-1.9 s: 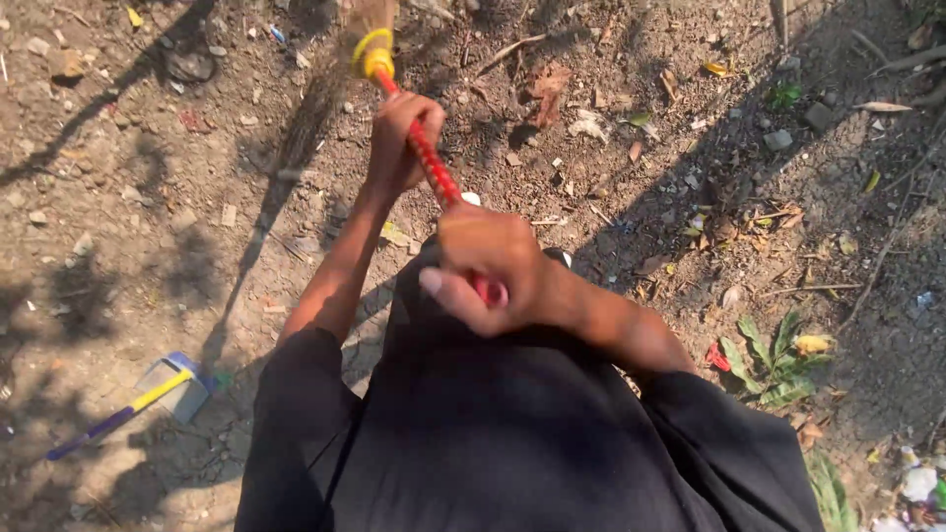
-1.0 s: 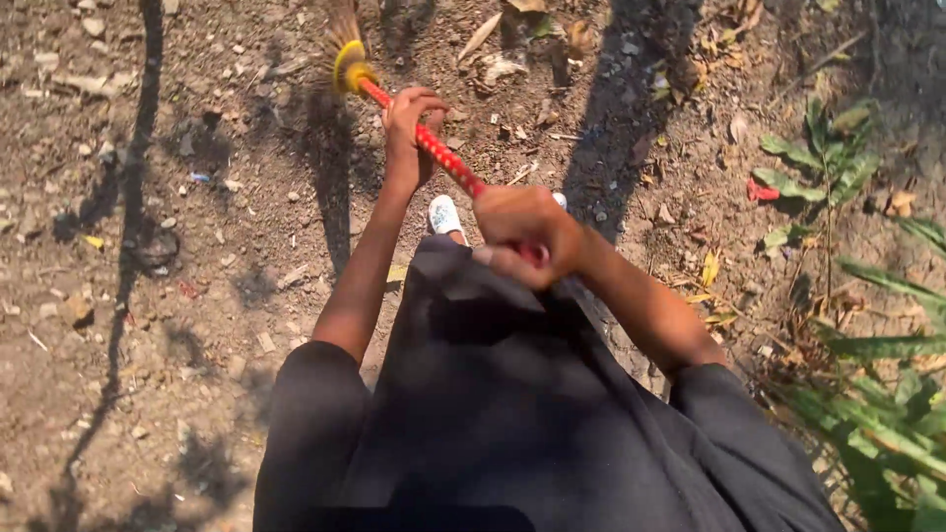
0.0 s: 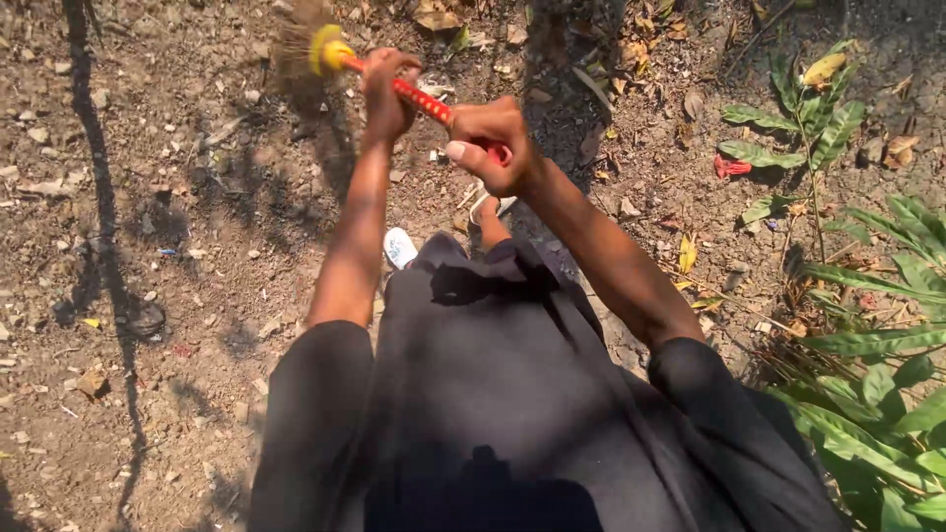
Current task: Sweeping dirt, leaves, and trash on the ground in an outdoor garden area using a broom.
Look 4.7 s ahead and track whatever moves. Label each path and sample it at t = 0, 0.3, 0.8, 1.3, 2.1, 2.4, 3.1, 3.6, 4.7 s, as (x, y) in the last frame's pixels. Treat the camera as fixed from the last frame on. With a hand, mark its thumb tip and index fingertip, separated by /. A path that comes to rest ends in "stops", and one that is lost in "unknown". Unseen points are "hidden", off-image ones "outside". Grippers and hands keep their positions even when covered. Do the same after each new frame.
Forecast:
broom with red dotted handle and yellow collar: (399, 86) (541, 77) outside outside outside outside outside outside outside
left hand: (414, 71)/(417, 69) (554, 73)/(557, 66) outside outside outside outside outside outside outside
right hand: (459, 145)/(478, 154) (464, 213)/(494, 205) (521, 24)/(557, 22) outside outside outside outside unknown

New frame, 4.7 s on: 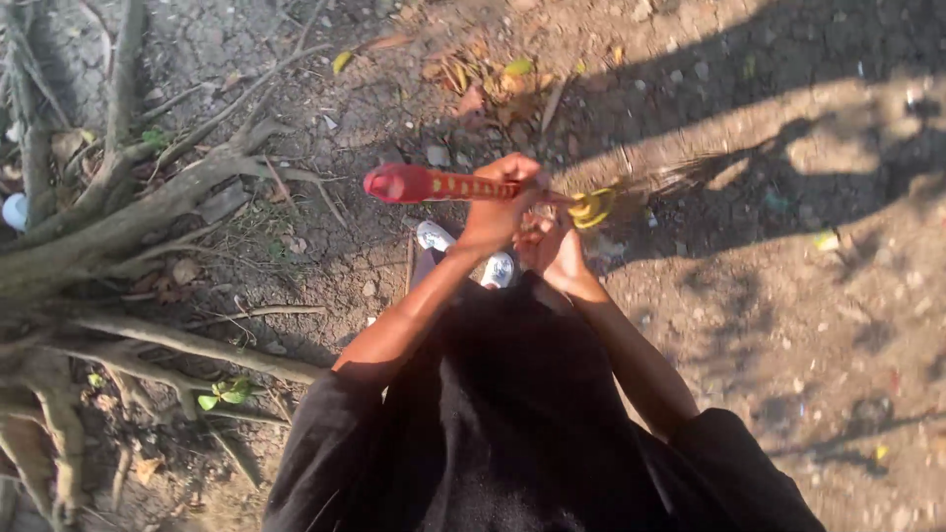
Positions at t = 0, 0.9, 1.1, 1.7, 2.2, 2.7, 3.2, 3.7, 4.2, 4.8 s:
broom with red dotted handle and yellow collar: (532, 195) (435, 129) (418, 114) (395, 74) (550, 154) (525, 64) (688, 59) (703, 163) (760, 158) outside
left hand: (545, 178)/(543, 177) (461, 262)/(438, 254) (350, 169)/(342, 168) (416, 230)/(438, 212) (479, 132)/(487, 132) (585, 100)/(599, 91) (717, 245)/(756, 230) (779, 189)/(775, 184) (736, 210)/(783, 205) (884, 113)/(922, 88)
right hand: (562, 203)/(527, 220) (427, 127)/(424, 144) (421, 121)/(417, 128) (402, 73)/(393, 85) (563, 168)/(553, 170) (508, 72)/(496, 84) (646, 99)/(627, 99) (675, 176)/(660, 179) (730, 181)/(705, 189) (729, 58)/(704, 68)

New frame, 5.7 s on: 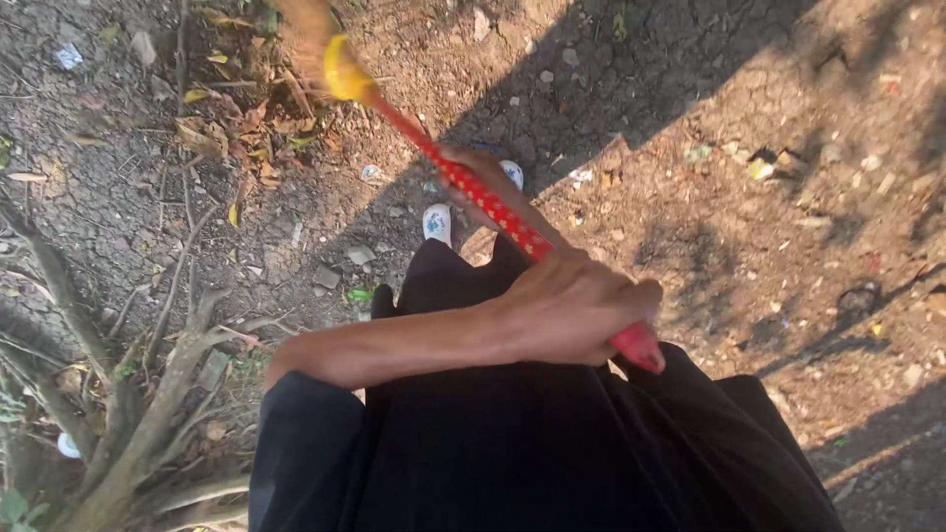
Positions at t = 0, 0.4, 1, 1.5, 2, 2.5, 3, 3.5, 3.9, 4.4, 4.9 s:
broom with red dotted handle and yellow collar: (436, 157) (534, 88) (407, 167) (257, 223) (140, 263) (363, 328) (262, 400) (212, 386) (40, 346) outside outside
left hand: (635, 332)/(625, 315) (555, 170)/(560, 171) (581, 254)/(567, 243) (230, 305)/(226, 303) (230, 410)/(214, 408) (305, 471)/(294, 472) outside (153, 507)/(148, 511) (68, 509)/(56, 502) outside outside
right hand: (451, 156)/(438, 162) (529, 65)/(529, 76) (414, 158)/(418, 181) (297, 199)/(304, 209) (195, 234)/(187, 230) (389, 286)/(390, 290) (297, 349)/(293, 361) (268, 327)/(267, 333) (110, 299)/(118, 302) (46, 327)/(55, 330) (46, 322)/(57, 320)

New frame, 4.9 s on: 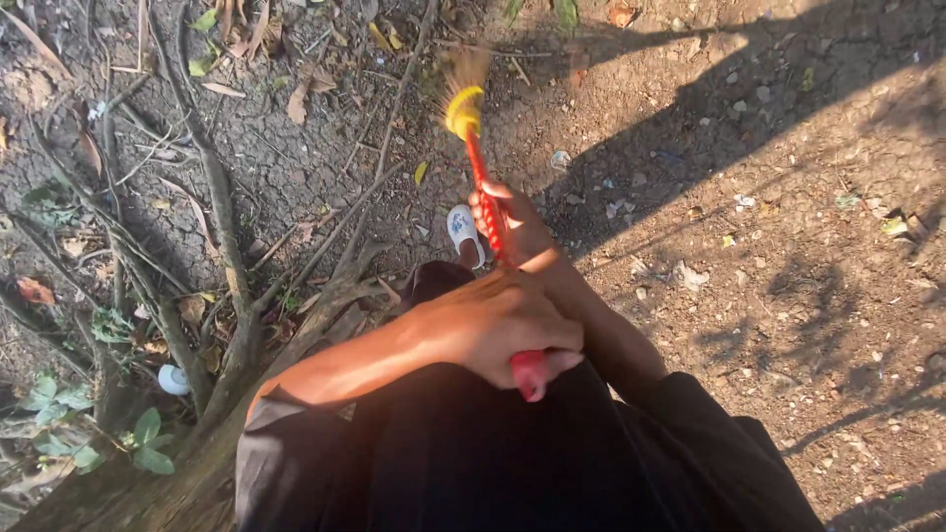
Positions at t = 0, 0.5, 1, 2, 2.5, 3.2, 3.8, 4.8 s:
broom with red dotted handle and yellow collar: (483, 189) (454, 167) (451, 194) (651, 106) outside outside outside outside
left hand: (549, 369)/(542, 353) (566, 328)/(564, 320) (445, 297)/(453, 294) (651, 152)/(657, 148) (695, 38)/(708, 11) outside outside outside
right hand: (488, 182)/(477, 186) (453, 162)/(449, 173) (448, 180)/(448, 186) (649, 100)/(639, 113) outside outside outside outside

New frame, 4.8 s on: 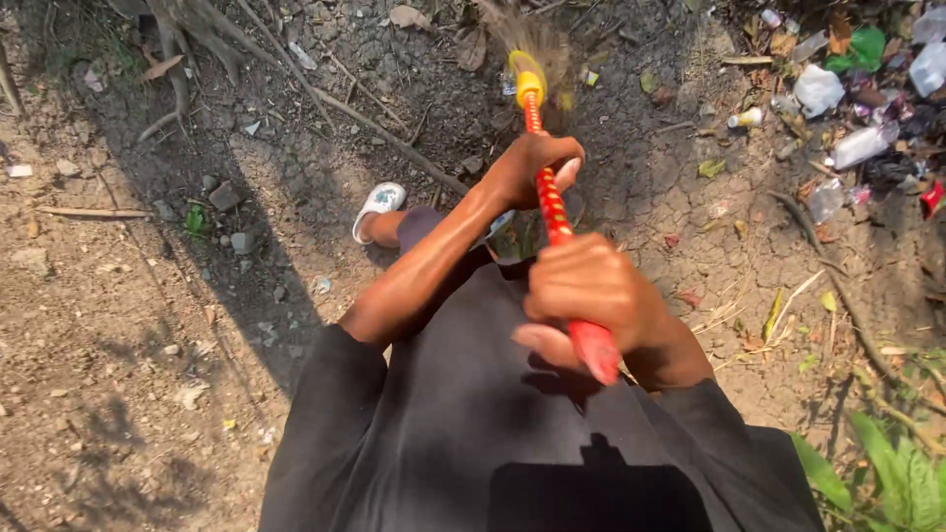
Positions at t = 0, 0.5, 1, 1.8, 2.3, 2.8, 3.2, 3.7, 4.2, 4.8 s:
broom with red dotted handle and yellow collar: (541, 163) (613, 184) (553, 190) (588, 216) (568, 181) (299, 207) (113, 192) (259, 75) outside outside
left hand: (569, 171)/(564, 171) (634, 177)/(625, 178) (586, 168)/(572, 172) (619, 197)/(607, 201) (602, 155)/(593, 157) (343, 183)/(344, 180) (211, 158)/(210, 156) (367, 97)/(368, 89) (329, 14)/outside (539, 7)/outside
right hand: (523, 330)/(549, 319) (669, 269)/(675, 270) (763, 294)/(740, 297) (789, 327)/(767, 323) (595, 373)/(624, 361) (316, 265)/(324, 264) (65, 318)/(110, 309) (115, 159)/(148, 174) outside/(330, 2) outside

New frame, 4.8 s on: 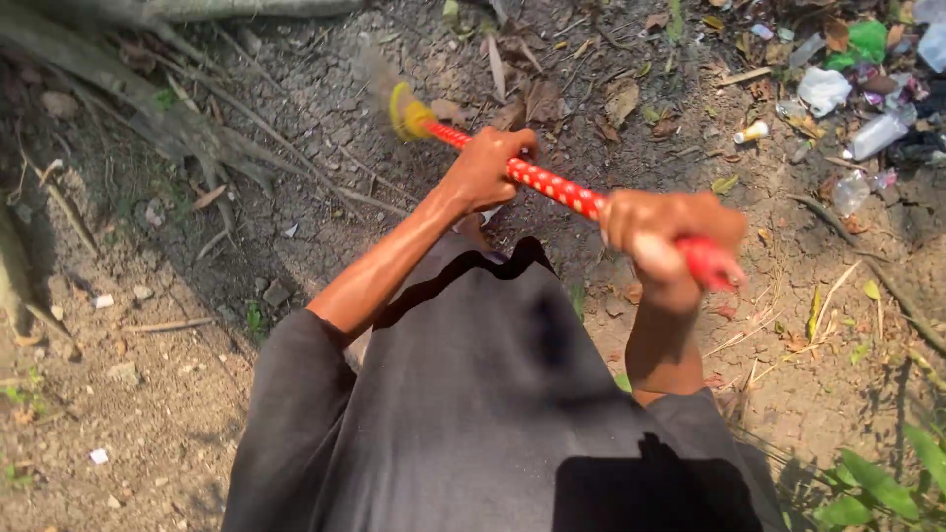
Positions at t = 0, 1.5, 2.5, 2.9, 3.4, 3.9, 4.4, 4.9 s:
broom with red dotted handle and yellow collar: (503, 163) outside outside outside outside outside outside outside
left hand: (520, 177)/(529, 159) (615, 25)/(636, 2) outside outside outside outside outside outside
right hand: (642, 237)/(657, 253) (621, 19)/(665, 26) outside outside outside unknown

